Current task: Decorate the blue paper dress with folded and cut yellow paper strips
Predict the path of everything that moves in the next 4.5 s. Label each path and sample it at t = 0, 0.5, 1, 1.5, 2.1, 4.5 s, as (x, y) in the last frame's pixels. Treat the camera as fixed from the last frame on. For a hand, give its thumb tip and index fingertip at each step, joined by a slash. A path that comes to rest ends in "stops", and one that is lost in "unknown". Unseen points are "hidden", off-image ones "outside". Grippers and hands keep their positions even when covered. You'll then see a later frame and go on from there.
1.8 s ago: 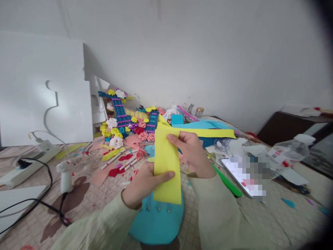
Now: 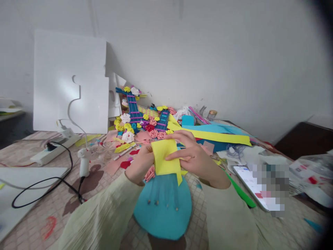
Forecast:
wide yellow paper strip: (165, 157) (164, 157) (165, 158) (165, 157) (165, 157) outside
left hand: (172, 156)/(174, 149) (169, 152)/(172, 149) (170, 154)/(172, 151) (169, 153)/(171, 151) (168, 153)/(171, 150) outside/(115, 242)
right hand: (179, 154)/(164, 162) (177, 155)/(163, 163) (178, 156)/(164, 163) (174, 156)/(163, 163) (173, 157)/(163, 163) (212, 187)/(211, 189)

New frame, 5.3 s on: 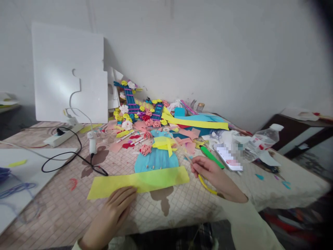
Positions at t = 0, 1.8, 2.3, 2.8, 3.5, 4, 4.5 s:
red and yellow scissors: (204, 178) (203, 168) stops
wooden stick: hidden hidden hidden (203, 155) (168, 178) (168, 181) (166, 183)
left hand: (130, 205)/(140, 194) (117, 196)/(123, 188) unknown
right hand: (193, 165)/(192, 166) (202, 144)/(205, 146) (215, 139)/(215, 141) (226, 146)/(226, 146) (197, 168)/(194, 171) (197, 179)/(195, 173) (196, 179)/(195, 178)

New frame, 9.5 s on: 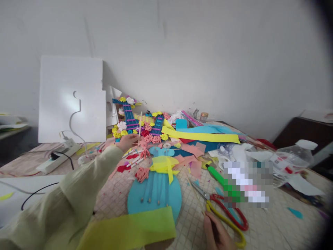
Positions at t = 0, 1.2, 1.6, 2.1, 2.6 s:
wooden stick: (200, 198) (168, 217) (159, 226) (150, 218) (151, 220)
wooden stick: (140, 129) (154, 218) (149, 228) (144, 216) (147, 220)
left hand: (141, 137)/(142, 137) (155, 229)/(158, 227) (153, 242)/(155, 239) (151, 240)/(152, 235) (152, 235)/(155, 227)
right hand: (204, 220)/(204, 215) (171, 229)/(161, 241) (161, 235)/(154, 243) (153, 243)/(152, 248) (155, 242)/(149, 246)

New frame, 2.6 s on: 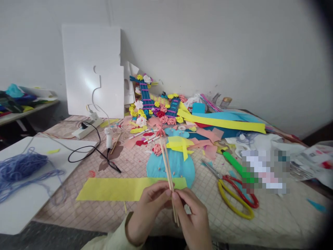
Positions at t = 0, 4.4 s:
wooden stick: (171, 182) (197, 163)
wooden stick: (168, 181) (126, 133)
right hand: (175, 197)/(169, 198) (207, 152)/(204, 152)

